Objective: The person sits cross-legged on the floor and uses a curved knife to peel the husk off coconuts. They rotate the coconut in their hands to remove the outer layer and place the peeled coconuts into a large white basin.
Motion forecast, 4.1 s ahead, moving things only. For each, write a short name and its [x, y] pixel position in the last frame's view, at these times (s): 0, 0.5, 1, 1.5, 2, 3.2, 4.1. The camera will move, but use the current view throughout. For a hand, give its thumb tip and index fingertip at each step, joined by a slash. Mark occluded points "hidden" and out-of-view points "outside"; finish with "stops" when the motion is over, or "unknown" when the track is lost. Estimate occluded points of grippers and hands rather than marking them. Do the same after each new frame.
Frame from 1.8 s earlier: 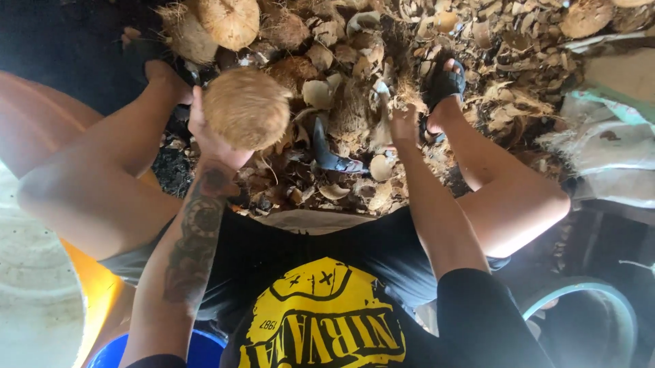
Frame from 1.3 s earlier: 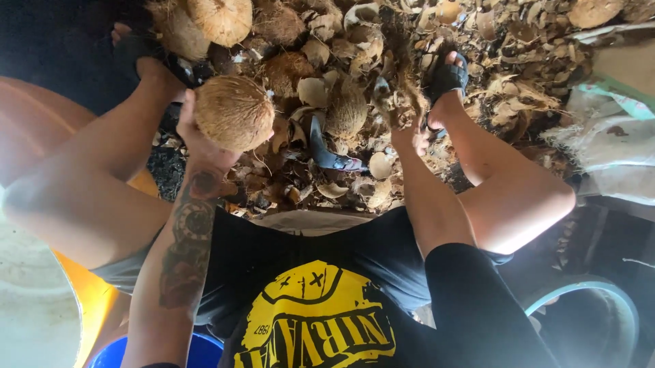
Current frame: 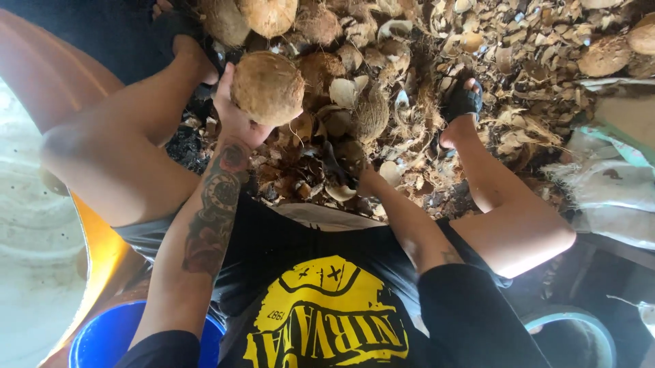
brown coconut: [267, 88] [286, 110] [281, 113] [282, 110] [287, 118] [291, 117] [294, 119]
curved knife: [338, 169] [373, 160] [318, 169] [320, 176] [401, 248] [341, 186] [342, 175]
left hand: [229, 65]/[270, 60] [261, 84]/[289, 84] [261, 85]/[280, 84] [260, 85]/[282, 83] [268, 89]/[291, 93] [275, 83]/[292, 94] [294, 90]/[307, 94]
right hand: [363, 188]/[358, 167] [372, 189]/[370, 186] [325, 206]/[325, 206] [316, 202]/[313, 200] [332, 212]/[332, 203] [329, 210]/[325, 210] [331, 206]/[331, 208]

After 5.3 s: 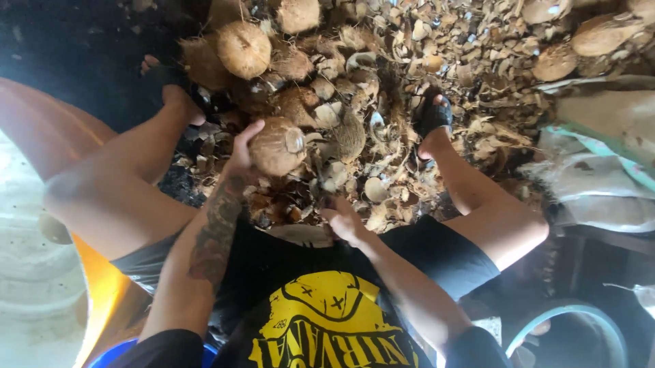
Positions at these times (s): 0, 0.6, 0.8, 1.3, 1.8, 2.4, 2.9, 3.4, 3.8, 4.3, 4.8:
curved knife: [320, 184] [317, 180] [346, 178] [348, 184] [316, 192] [316, 189] [433, 250] [365, 172] [322, 190] [311, 177] [366, 229]
left hand: [271, 115]/[292, 121] [267, 123]/[284, 127] [262, 118]/[279, 122] [261, 119]/[283, 121] [275, 119]/[293, 127] [265, 119]/[280, 124] [268, 126]/[278, 129] [267, 123]/[275, 119] [257, 115]/[271, 111] [270, 123]/[293, 126] [263, 121]/[274, 122]
right hand: [322, 214]/[321, 222] [321, 220]/[321, 223] [330, 226]/[322, 226] [334, 208]/[333, 209] [317, 224]/[313, 225] [317, 226]/[320, 231] [334, 231]/[335, 236] [332, 220]/[329, 224] [329, 223]/[330, 230] [318, 214]/[322, 230] [320, 218]/[317, 223]

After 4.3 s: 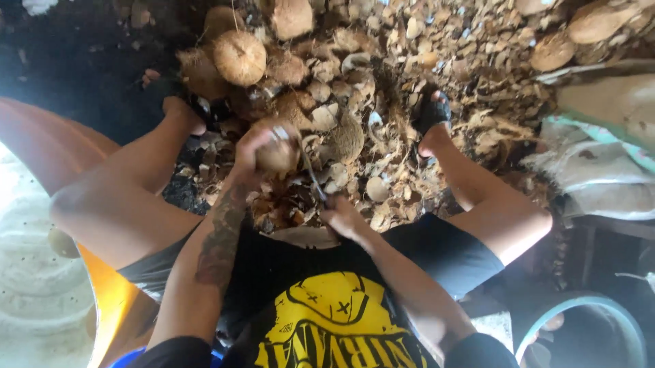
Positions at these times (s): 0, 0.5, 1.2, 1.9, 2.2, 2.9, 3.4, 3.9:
curved knife: [313, 178] [370, 226] [341, 209] [310, 184] [326, 176] [347, 171] [308, 177] [312, 182]
left hand: [268, 127]/[291, 128] [262, 125]/[273, 126] [257, 122]/[269, 121] [252, 126]/[264, 128] [244, 116]/[275, 122] [257, 123]/[277, 129] [240, 124]/[271, 124] [248, 123]/[268, 123]
right hand: [321, 214]/[326, 230] [323, 218]/[321, 223] [321, 215]/[319, 216] [321, 221]/[321, 221] [327, 210]/[328, 218] [333, 207]/[332, 214] [322, 233]/[323, 236] [311, 218]/[314, 225]

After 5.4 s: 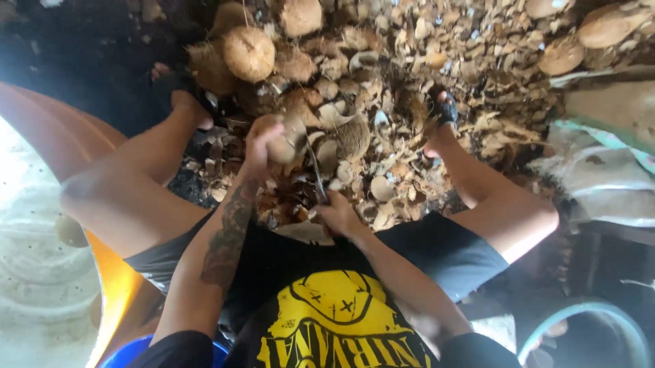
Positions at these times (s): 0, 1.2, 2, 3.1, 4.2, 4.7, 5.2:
brown coconut: [283, 140] [288, 145] [275, 125] [284, 147] [287, 133] [284, 133] [289, 142]
curved knife: [317, 176] [321, 178] [323, 171] [355, 202] [318, 168] [313, 171] [392, 235]
left hand: [282, 115]/[292, 119] [272, 122]/[287, 117] [240, 111]/[271, 103] [273, 121]/[287, 127] [274, 105]/[291, 110] [269, 105]/[287, 108] [277, 116]/[290, 123]
right hand: [319, 213]/[318, 212] [324, 213]/[323, 210] [325, 208]/[323, 211] [323, 212]/[323, 213] [329, 213]/[328, 208] [306, 217]/[305, 216] [330, 212]/[335, 211]

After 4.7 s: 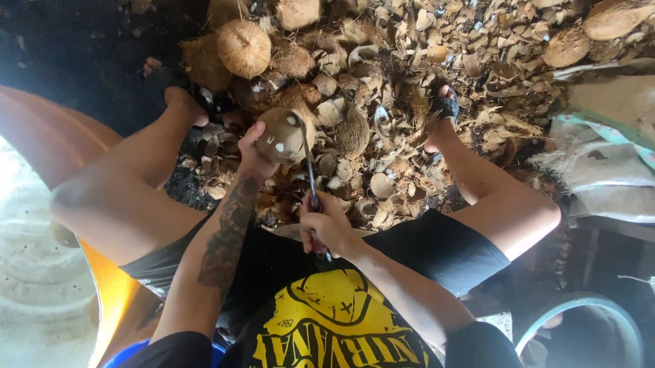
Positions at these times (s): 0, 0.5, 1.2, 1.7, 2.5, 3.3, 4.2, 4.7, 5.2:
curved knife: [311, 176] [392, 243] [387, 151] [320, 175] [322, 179] [328, 187] [345, 176] [311, 173] [313, 164]
left hand: [266, 108]/[284, 111] [274, 118]/[288, 124] [258, 115]/[276, 118] [269, 114]/[286, 124] [267, 115]/[280, 123] [266, 120]/[283, 123] [257, 117]/[276, 117] [258, 123]/[276, 126] [243, 116]/[265, 117]
right hand: [304, 223]/[303, 222] [328, 219]/[333, 217] [341, 213]/[349, 206] [330, 221]/[331, 222] [329, 224]/[328, 224] [330, 220]/[329, 221] [335, 212]/[332, 219] [324, 223]/[319, 217] [298, 214]/[299, 205]

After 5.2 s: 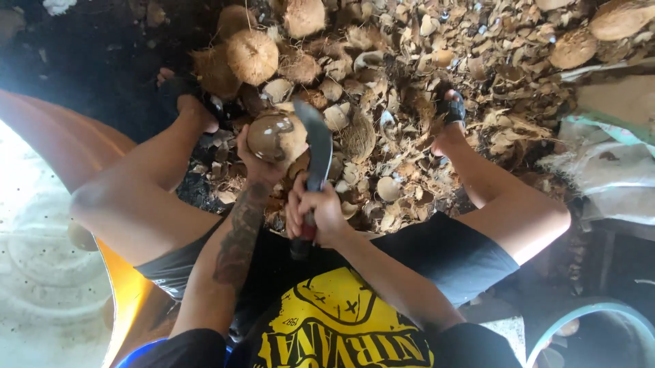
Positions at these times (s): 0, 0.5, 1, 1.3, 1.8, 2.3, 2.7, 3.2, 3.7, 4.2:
brown coconut: [276, 139] [276, 138] [286, 145] [295, 145] [293, 146] [295, 139] [287, 132] [287, 138] [298, 153] [295, 151]
curved knife: [317, 164] [346, 197] [326, 180] [334, 177] [381, 166] [324, 172] [341, 157] [359, 177] [319, 177] [337, 166]
left hand: [251, 119]/[272, 120] [251, 118]/[273, 116] [272, 123]/[282, 127] [279, 122]/[290, 123] [284, 127]/[275, 133] [285, 121]/[293, 122] [258, 120]/[279, 125] [260, 115]/[290, 119] [293, 130]/[302, 133] [286, 119]/[297, 124]
right hand: [303, 212]/[304, 203] [337, 204]/[334, 213] [338, 210]/[336, 211] [332, 216]/[331, 210] [332, 208]/[339, 208] [312, 214]/[317, 208] [324, 179]/[329, 170] [339, 199]/[338, 193] [321, 204]/[329, 202] [323, 187]/[334, 190]

